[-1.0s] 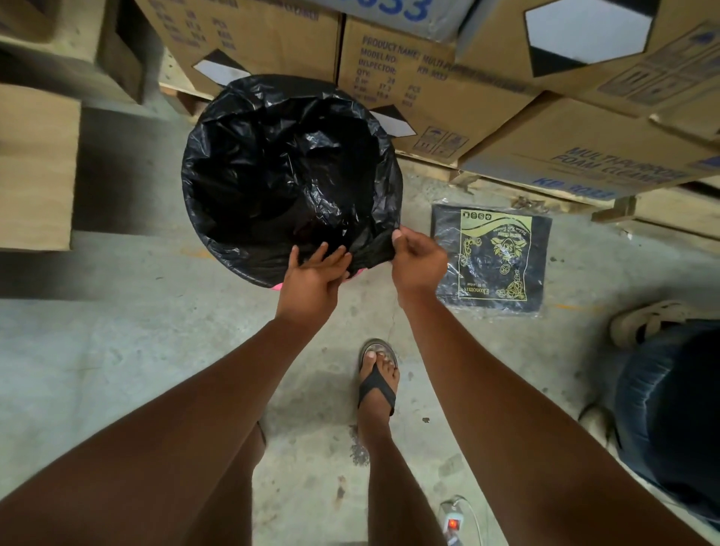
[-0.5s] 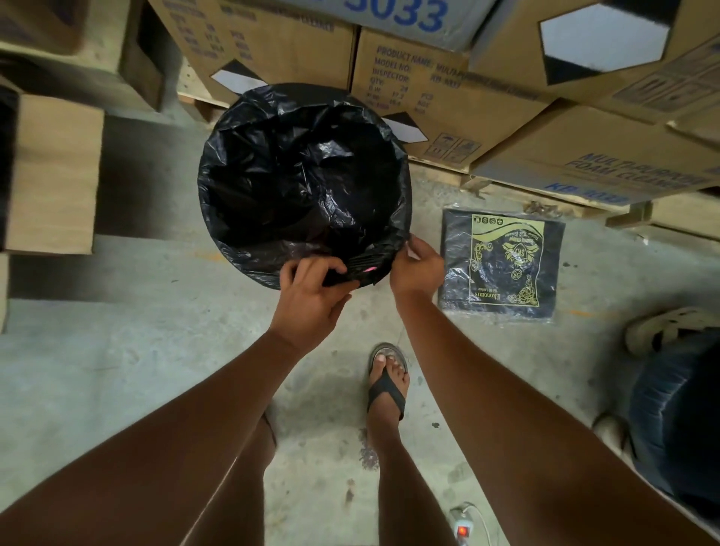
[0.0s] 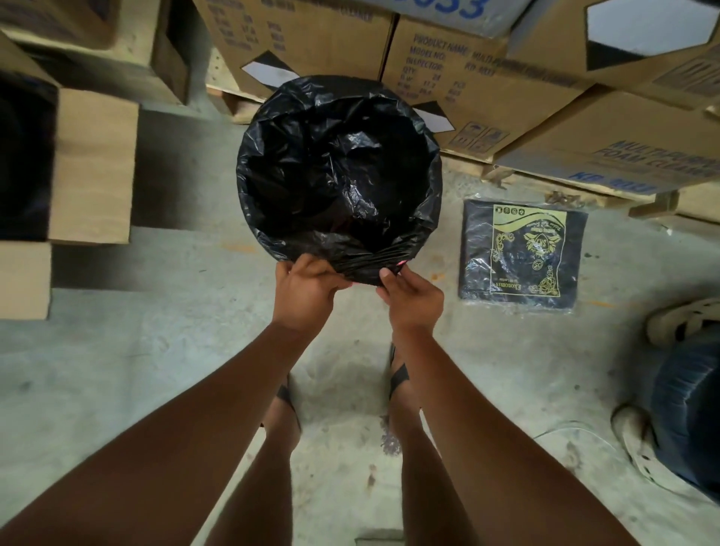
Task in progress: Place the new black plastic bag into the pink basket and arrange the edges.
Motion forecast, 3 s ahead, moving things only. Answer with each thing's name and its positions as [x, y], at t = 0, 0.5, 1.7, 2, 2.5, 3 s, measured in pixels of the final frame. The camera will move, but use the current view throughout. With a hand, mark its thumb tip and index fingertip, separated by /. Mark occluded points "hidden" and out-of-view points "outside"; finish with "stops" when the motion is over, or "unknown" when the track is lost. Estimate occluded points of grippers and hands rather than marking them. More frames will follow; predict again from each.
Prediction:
black plastic bag: [339, 180] [338, 183] [339, 189] [333, 210] stops
left hand: [336, 289]/[346, 284] [332, 287]/[334, 271] [329, 271]/[308, 275] [317, 251]/[312, 243] [300, 261]/[297, 209] [306, 261]/[300, 214]
right hand: [382, 277]/[394, 273] [385, 278]/[385, 270] [364, 290]/[347, 274] [399, 307]/[377, 277] [372, 275]/[379, 232] [353, 274]/[365, 239]

